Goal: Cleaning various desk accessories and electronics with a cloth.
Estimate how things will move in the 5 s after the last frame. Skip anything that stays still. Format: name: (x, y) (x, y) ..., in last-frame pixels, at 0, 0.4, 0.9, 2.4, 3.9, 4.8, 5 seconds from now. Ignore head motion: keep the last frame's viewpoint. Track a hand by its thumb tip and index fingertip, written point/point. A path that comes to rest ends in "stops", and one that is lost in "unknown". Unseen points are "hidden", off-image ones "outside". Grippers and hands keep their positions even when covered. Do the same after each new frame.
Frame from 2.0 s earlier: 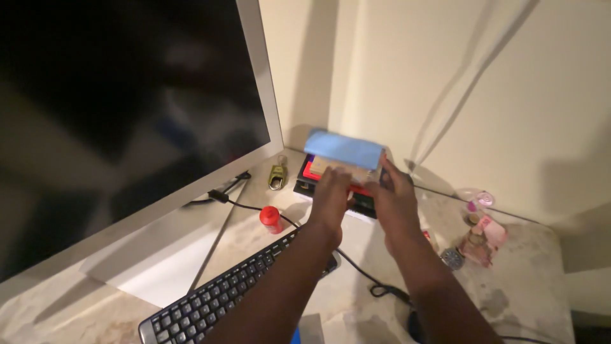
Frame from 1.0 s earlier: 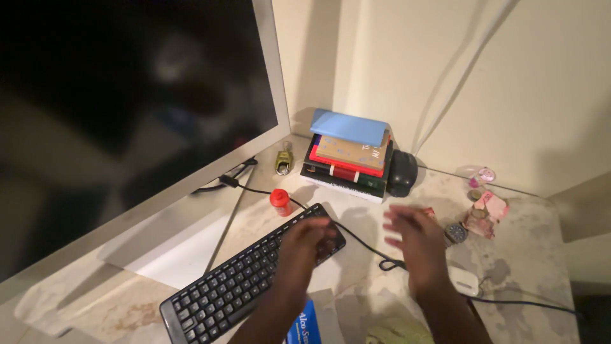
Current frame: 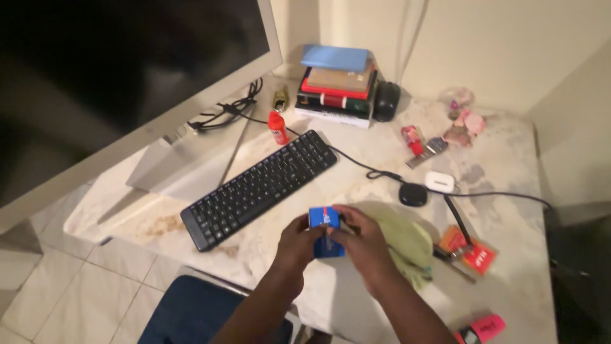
blue Alco Swabs box: (326, 230) (353, 235) (381, 257) (355, 266) (309, 208) stops
light green cloth: (406, 244) (406, 244) (406, 244) (406, 244) (399, 245) (386, 257) (386, 257)
left hand: (321, 226)/(320, 216) (348, 247)/(333, 224) (379, 282)/(370, 253) (346, 272)/(349, 275) (378, 235)/(373, 226) (379, 269)/(356, 234) (407, 302)/(405, 272)
right hand: (331, 231)/(331, 209) (373, 258)/(378, 223) (430, 284)/(412, 257) (362, 311)/(368, 267) (443, 253)/(451, 251) (454, 330)/(463, 311) (454, 324)/(460, 304)

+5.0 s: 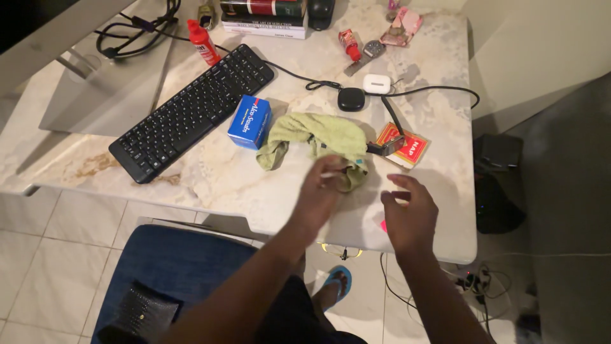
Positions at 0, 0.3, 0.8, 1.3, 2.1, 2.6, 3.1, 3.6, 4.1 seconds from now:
light green cloth: (315, 140) (315, 140) (313, 135) (319, 139) (304, 147) (338, 163) (355, 162) (347, 159) (341, 157)
black smartwatch with dark strap: (393, 143) (393, 143) (389, 153) (402, 122) (380, 154) (377, 166) (372, 189) (369, 184) (371, 184)
left hand: (344, 185)/(342, 161) (366, 186)/(367, 162) (322, 146)/(319, 141) (321, 151)/(321, 148) (302, 135)/(321, 134) (336, 148)/(357, 149) (358, 152)/(373, 160) (343, 141)/(356, 136) (333, 137)/(343, 131)
right hand: (384, 195)/(390, 178) (392, 160)/(392, 130) (375, 172)/(377, 149) (390, 121)/(398, 107) (385, 165)/(394, 139) (374, 148)/(358, 150) (369, 164)/(359, 182) (366, 169)/(363, 195) (373, 184)/(379, 213)

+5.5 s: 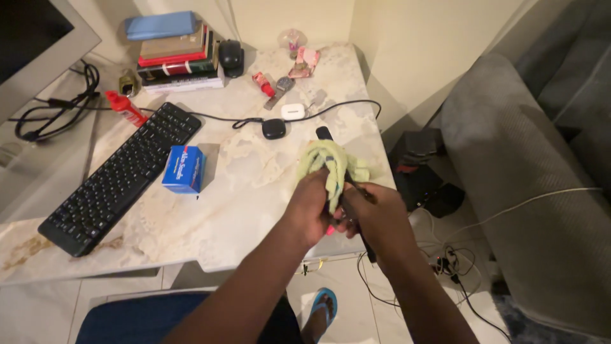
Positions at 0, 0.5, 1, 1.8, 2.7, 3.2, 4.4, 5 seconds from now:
light green cloth: (329, 167) (380, 196) (375, 181) (306, 151) (216, 112) (225, 105) (217, 137) (217, 137)
black smartwatch with dark strap: (347, 196) (396, 232) (400, 224) (348, 171) (283, 102) (241, 53) (311, 73) (309, 86)
silver metal wristwatch: (284, 85) (284, 85) (284, 85) (284, 85) (284, 85) hidden (274, 70) (277, 74)
left hand: (329, 167)/(343, 180) (382, 193)/(393, 193) (369, 164)/(376, 164) (315, 151)/(332, 166) (203, 95)/(216, 91) (195, 105)/(215, 96) (265, 100)/(254, 94) (277, 77)/(278, 86)
right hand: (346, 186)/(338, 203) (401, 204)/(391, 218) (401, 210)/(394, 228) (348, 148)/(339, 161) (277, 72)/(273, 93) (244, 42)/(237, 37) (315, 59)/(314, 61) (309, 71)/(308, 74)

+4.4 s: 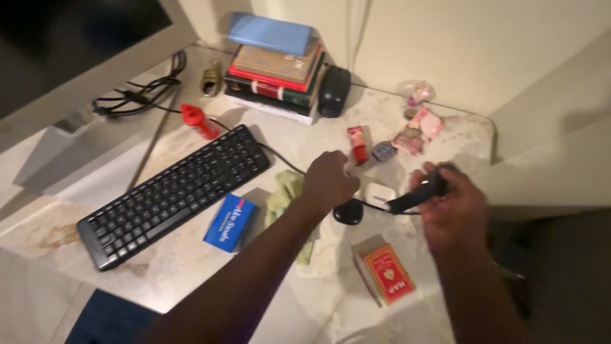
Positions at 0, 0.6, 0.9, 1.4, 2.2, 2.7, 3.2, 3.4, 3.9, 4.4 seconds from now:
black smartwatch with dark strap: (432, 183) (422, 206) (396, 189) (337, 174) (365, 166) (353, 182) (368, 177) (360, 182) (366, 188) (321, 204)
silver metal wristwatch: (383, 151) (382, 162) (388, 159) (316, 163) (314, 155) (308, 149) (317, 158) (319, 164) (318, 170) (296, 176)
left hand: (353, 179)/(344, 164) (383, 162)/(378, 173) (375, 194)/(381, 188) (306, 150)/(317, 142) (297, 151)/(302, 127) (286, 126)/(307, 121) (289, 136)/(310, 124) (296, 144)/(311, 130) (294, 153)/(310, 149) (297, 164)/(302, 167)
right hand: (448, 172)/(443, 169) (433, 189)/(428, 187) (406, 166)/(402, 159) (318, 185)/(320, 166) (327, 166)/(341, 149) (321, 192)/(333, 172) (333, 179)/(348, 164) (326, 185)/(341, 168) (353, 169)/(356, 161) (292, 195)/(309, 176)

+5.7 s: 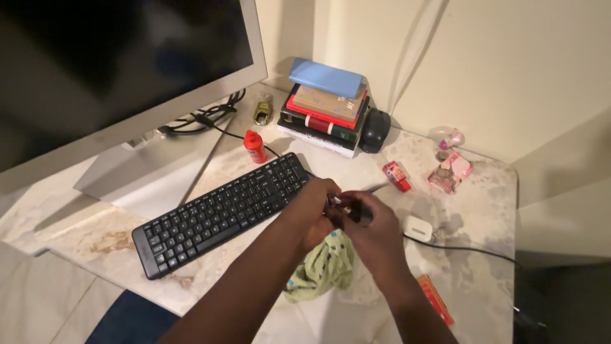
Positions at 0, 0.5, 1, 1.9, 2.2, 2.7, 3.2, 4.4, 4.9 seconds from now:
black smartwatch with dark strap: (359, 209) (362, 124) (369, 115) (349, 161) (370, 217) (406, 246) (408, 255) (426, 238) (428, 202)
silver metal wristwatch: (332, 204) (334, 124) (323, 99) stops
left hand: (334, 191)/(340, 196) (328, 125)/(328, 123) (320, 103)/(320, 97) (329, 143)/(332, 135) (349, 171)/(362, 170) (410, 198)/(425, 172) (414, 200)/(437, 180) (433, 162)/(451, 179) (433, 182)/(420, 163)
right hand: (336, 213)/(340, 198) (343, 119)/(343, 112) (357, 113)/(366, 99) (384, 176)/(397, 168) (413, 192)/(399, 185) (460, 207)/(453, 173) (464, 204)/(450, 180) (452, 202)/(436, 185) (465, 179)/(461, 167)

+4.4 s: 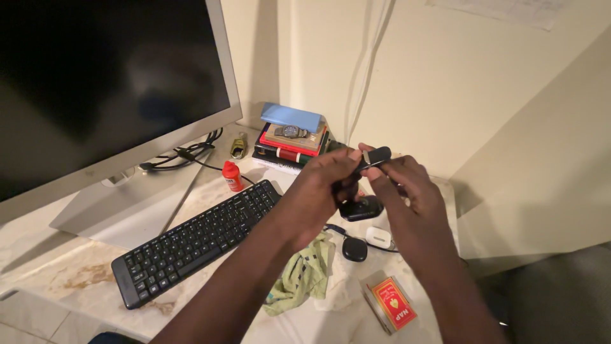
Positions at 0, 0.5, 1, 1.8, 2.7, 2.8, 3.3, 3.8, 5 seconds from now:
black smartwatch with dark strap: (361, 205) (363, 185) (375, 192) (353, 157) (360, 137) (358, 139) (363, 147) (358, 170) (362, 188)
left hand: (357, 151)/(371, 162) (364, 169)/(356, 159) (377, 184)/(376, 176) (344, 163)/(337, 148) (344, 149)/(340, 129) (347, 150)/(342, 126) (355, 151)/(356, 130) (345, 152)/(352, 129) (362, 186)/(352, 179)
right hand: (372, 176)/(365, 170) (381, 163)/(380, 157) (404, 145)/(397, 150) (413, 115)/(408, 117) (430, 124)/(398, 128) (449, 125)/(401, 140) (383, 152)/(379, 150) (370, 158)/(363, 148) (385, 174)/(376, 177)

